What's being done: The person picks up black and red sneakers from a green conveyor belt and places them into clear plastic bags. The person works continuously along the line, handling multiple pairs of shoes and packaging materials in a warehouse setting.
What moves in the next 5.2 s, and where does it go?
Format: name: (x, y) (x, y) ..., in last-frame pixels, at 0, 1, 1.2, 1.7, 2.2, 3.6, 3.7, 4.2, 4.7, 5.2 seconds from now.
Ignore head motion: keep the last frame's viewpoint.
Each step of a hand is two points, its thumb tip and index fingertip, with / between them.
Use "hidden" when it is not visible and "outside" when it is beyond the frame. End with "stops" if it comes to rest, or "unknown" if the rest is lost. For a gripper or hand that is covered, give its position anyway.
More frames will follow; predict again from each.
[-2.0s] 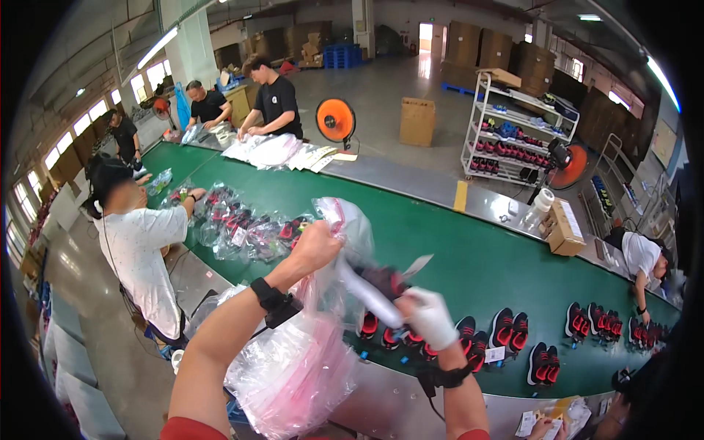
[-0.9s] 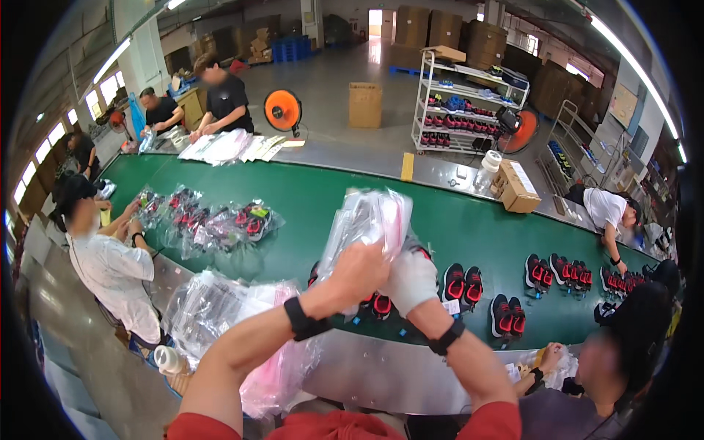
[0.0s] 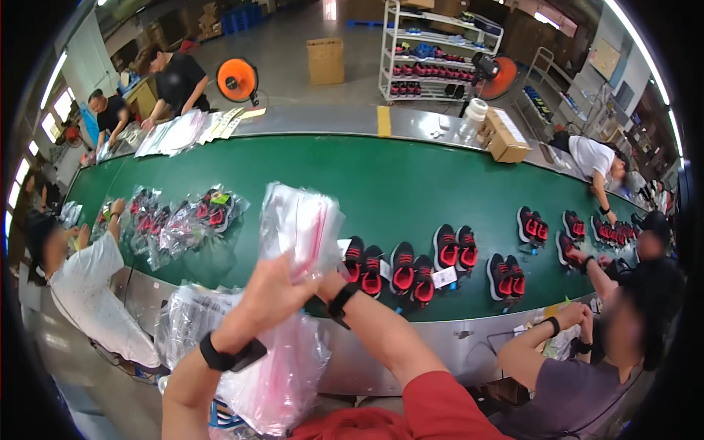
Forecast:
bunch of clear zip bags: (300, 231) (285, 210) (333, 208) (196, 202) (185, 219) (398, 225) (416, 234) (393, 250) (312, 221) (277, 198)
pair of black and red sneakers: hidden hidden hidden hidden (301, 266) (344, 310) (353, 305) (347, 283) (342, 266) (293, 248)
clear plastic bag: hidden (322, 244) (305, 241) (249, 230) (221, 245) (309, 272) (317, 267) (305, 259) (336, 271) (293, 256)
left hand: (315, 278)/(309, 263) (283, 219)/(282, 213) (353, 242)/(342, 241) (194, 193)/(190, 204) (191, 221)/(190, 233) (375, 252)/(374, 241) (397, 271)/(400, 257) (369, 278)/(365, 272) (337, 264)/(334, 264) (280, 237)/(276, 239)
right hand: (271, 241)/(269, 222) (343, 263)/(341, 249) (331, 258)/(326, 247) (254, 233)/(246, 218) (284, 293)/(287, 293) (352, 328)/(348, 314) (358, 321)/(353, 308) (316, 324)/(313, 311) (318, 295)/(318, 291) (257, 221)/(247, 209)

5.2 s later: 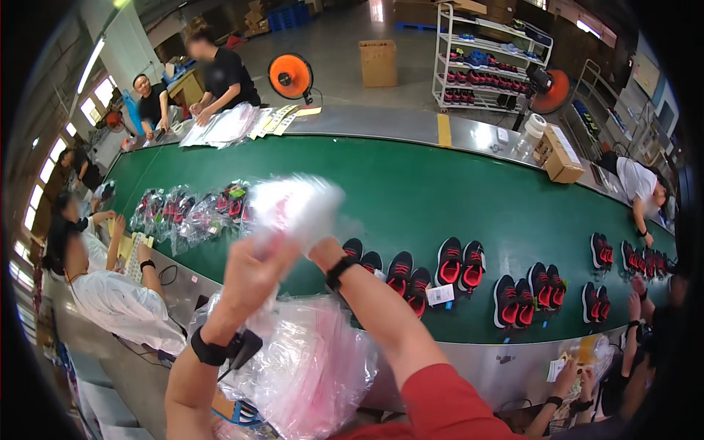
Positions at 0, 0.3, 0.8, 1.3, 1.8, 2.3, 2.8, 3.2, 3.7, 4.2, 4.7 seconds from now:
bunch of clear zip bags: (288, 211) (250, 228) (314, 230) (308, 246) (217, 213) (212, 231) (261, 219) (439, 249) (452, 245) (412, 296) (308, 202)
pair of black and red sneakers: (307, 261) (280, 247) stops
pair of black and red sneakers: (361, 262) (361, 262) (361, 262) (361, 262) (361, 262) (343, 257) (422, 206) (426, 264) (425, 353) (423, 311) (349, 217)
clear plastic bag: (307, 271) (284, 259) stops
clear plastic bag: hidden hidden (376, 272) (368, 282) (267, 254) (255, 265) (305, 275) (383, 299) (419, 317) (442, 310) (353, 221)
left hand: (287, 249)/(286, 249) (256, 223)/(262, 224) (333, 246)/(334, 257) (323, 265)/(309, 275) (225, 218)/(223, 232) (218, 242)/(220, 254) (271, 236)/(272, 235) (440, 289)/(429, 284) (438, 271)/(432, 266) (420, 333)/(418, 329) (324, 235)/(321, 234)
right hand: (280, 227)/(272, 214) (303, 252)/(303, 256) (386, 291)/(384, 280) (346, 271)/(345, 261) (333, 276)/(337, 265) (343, 279)/(346, 274) (459, 209)/(433, 204) (407, 319)/(420, 306) (404, 373)/(408, 353) (399, 314)/(402, 306) (322, 231)/(323, 222)

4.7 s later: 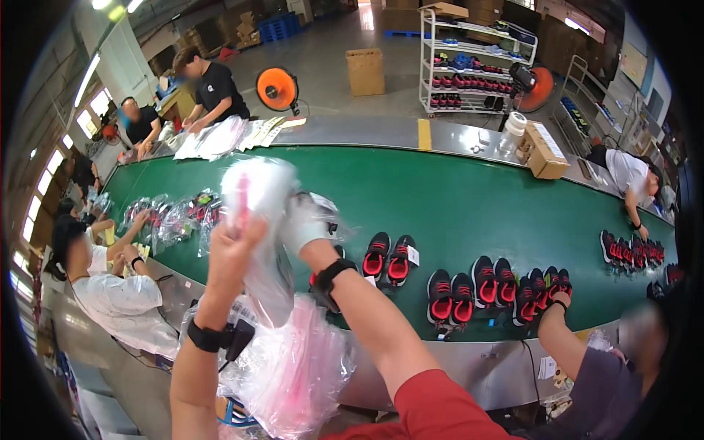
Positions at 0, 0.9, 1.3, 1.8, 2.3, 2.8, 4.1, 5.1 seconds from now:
bunch of clear zip bags: (257, 203) (353, 246) (310, 241) (199, 216) (199, 230) (255, 205) (347, 220) (383, 225)
pair of black and red sneakers: (310, 218) (287, 224) stops
pair of black and red sneakers: (330, 273) (330, 273) (330, 273) (330, 273) (331, 266) (402, 201) (380, 234) (297, 212)
clear plastic bag: (313, 222) (284, 236) stops
clear plastic bag: hidden hidden (346, 267) (260, 255) (255, 272) (307, 251) (373, 238) (296, 222)
left hand: (268, 230)/(269, 229) (371, 299)/(368, 295) (319, 263)/(306, 276) (207, 218)/(204, 233) (207, 236)/(207, 243) (264, 216)/(267, 219) (364, 262)/(356, 256) (382, 224)/(385, 223)
right hand: (289, 231)/(292, 223) (351, 276)/(348, 269) (347, 297)/(346, 286) (324, 265)/(329, 259) (332, 288)/(334, 286) (455, 203)/(410, 200) (340, 248)/(340, 242) (393, 268)/(387, 260)

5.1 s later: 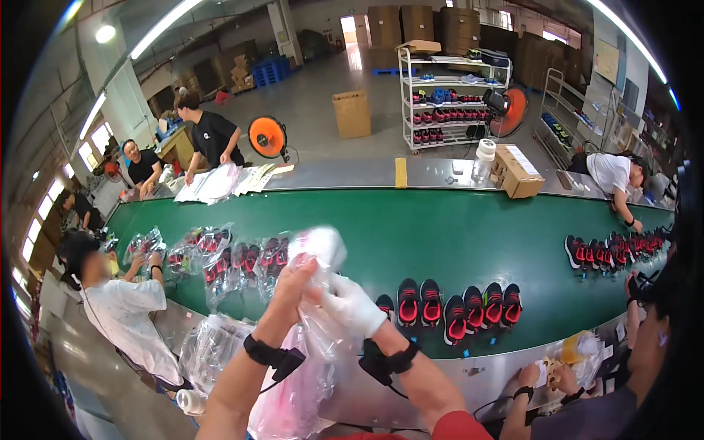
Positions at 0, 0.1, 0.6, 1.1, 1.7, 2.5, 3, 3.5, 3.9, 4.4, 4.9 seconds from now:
bunch of clear zip bags: (316, 258) (312, 268) (340, 294) (236, 250) (210, 256) (318, 241) (352, 271) (356, 261) (262, 234) (298, 251) (357, 298)
pair of black and red sneakers: (320, 280) (320, 280) (320, 280) (320, 280) (313, 277) (342, 290) (362, 307) (303, 282) (265, 262) stops
clear plastic bag: (328, 313) (336, 314) (332, 284) (277, 280) (245, 272) (295, 274) (338, 295) (342, 261) (263, 274) stops
clear plastic bag: hidden hidden hidden hidden hidden hidden hidden hidden hidden (331, 273) (379, 300)
left hand: (314, 257)/(319, 257) (306, 269)/(310, 266) (356, 333)/(360, 328) (248, 252)/(242, 268) (218, 266)/(218, 270) (337, 272)/(337, 269) (339, 304)/(344, 298) (352, 286)/(349, 284) (270, 243)/(271, 241) (285, 256)/(288, 252) (365, 333)/(364, 325)
right hand: (321, 291)/(323, 286) (354, 293)/(353, 300) (333, 302)/(332, 289) (295, 304)/(289, 296) (302, 303)/(309, 296) (342, 319)/(351, 314) (353, 327)/(366, 319) (335, 292)/(339, 291) (274, 285)/(279, 286) (370, 272)/(374, 270) (359, 287)/(359, 284)

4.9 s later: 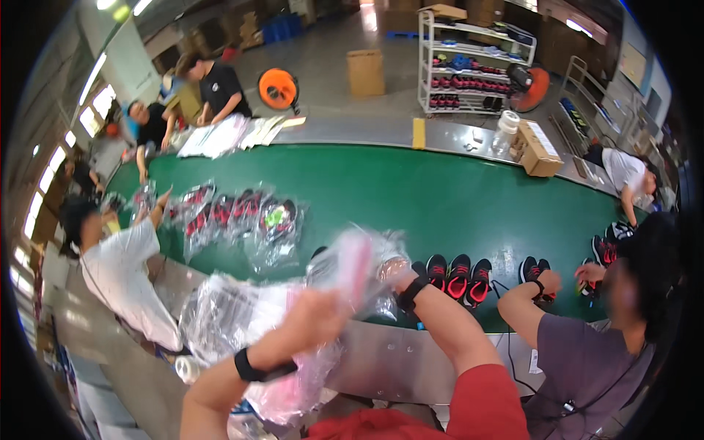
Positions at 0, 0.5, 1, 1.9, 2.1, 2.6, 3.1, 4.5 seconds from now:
bunch of clear zip bags: (348, 266) (216, 198) (242, 215) (361, 187) (422, 278) (355, 251) (255, 208) (234, 205)
pair of black and red sneakers: (322, 258) (322, 258) (329, 261) (370, 280) (355, 271) (313, 247) (279, 226) (279, 226)
clear plastic bag: (372, 269) (258, 237) (267, 251) (349, 244) (345, 260) (324, 247) (281, 232) (281, 232)
left hand: (353, 304)/(353, 296) (222, 207)/(222, 211) (240, 226)/(240, 232) (377, 220)/(377, 217) (415, 291)/(420, 282) (343, 290)/(352, 275) (267, 223)/(266, 225) (232, 227)/(234, 223)
right hand: (352, 252)/(352, 249) (320, 244)/(322, 233) (324, 276)/(323, 276) (359, 329)/(359, 314) (362, 326)/(365, 313) (339, 291)/(334, 268) (268, 257)/(279, 251) (340, 249)/(344, 238)

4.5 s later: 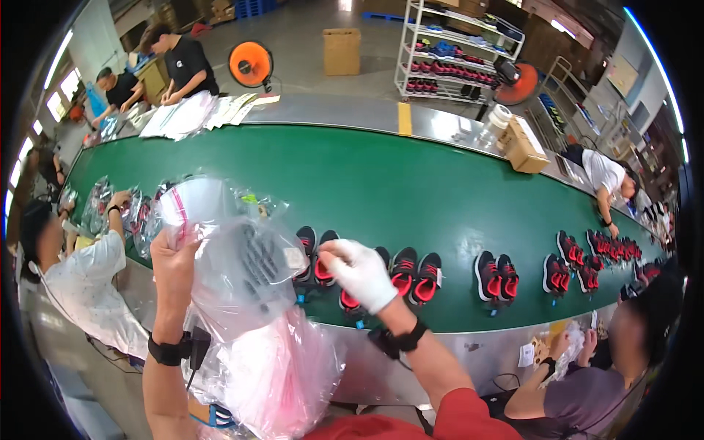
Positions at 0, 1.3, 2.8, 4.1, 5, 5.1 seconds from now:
bunch of clear zip bags: (196, 211) (429, 199) (333, 227) (215, 222) (440, 233) (418, 206)
pair of black and red sneakers: (315, 256) (437, 341) hidden hidden (300, 309) (300, 309)
pair of black and red sneakers: (363, 280) (363, 280) (363, 280) (335, 268) (430, 303) (430, 317)
clear plastic bag: (251, 269) (429, 310) hidden hidden (299, 316) (299, 316)
clear plastic bag: hidden hidden (374, 262) (279, 265) (384, 284) (390, 305)
left hand: (195, 238)/(196, 233) (447, 239)/(433, 233) (316, 235)/(318, 230) (227, 244)/(224, 254) (453, 267)/(440, 262) (437, 229)/(428, 226)
right hand: (322, 262)/(325, 248) (409, 360)/(423, 345) (422, 263)/(434, 247) (315, 295)/(316, 291) (408, 330)/(419, 311) (413, 357)/(419, 339)

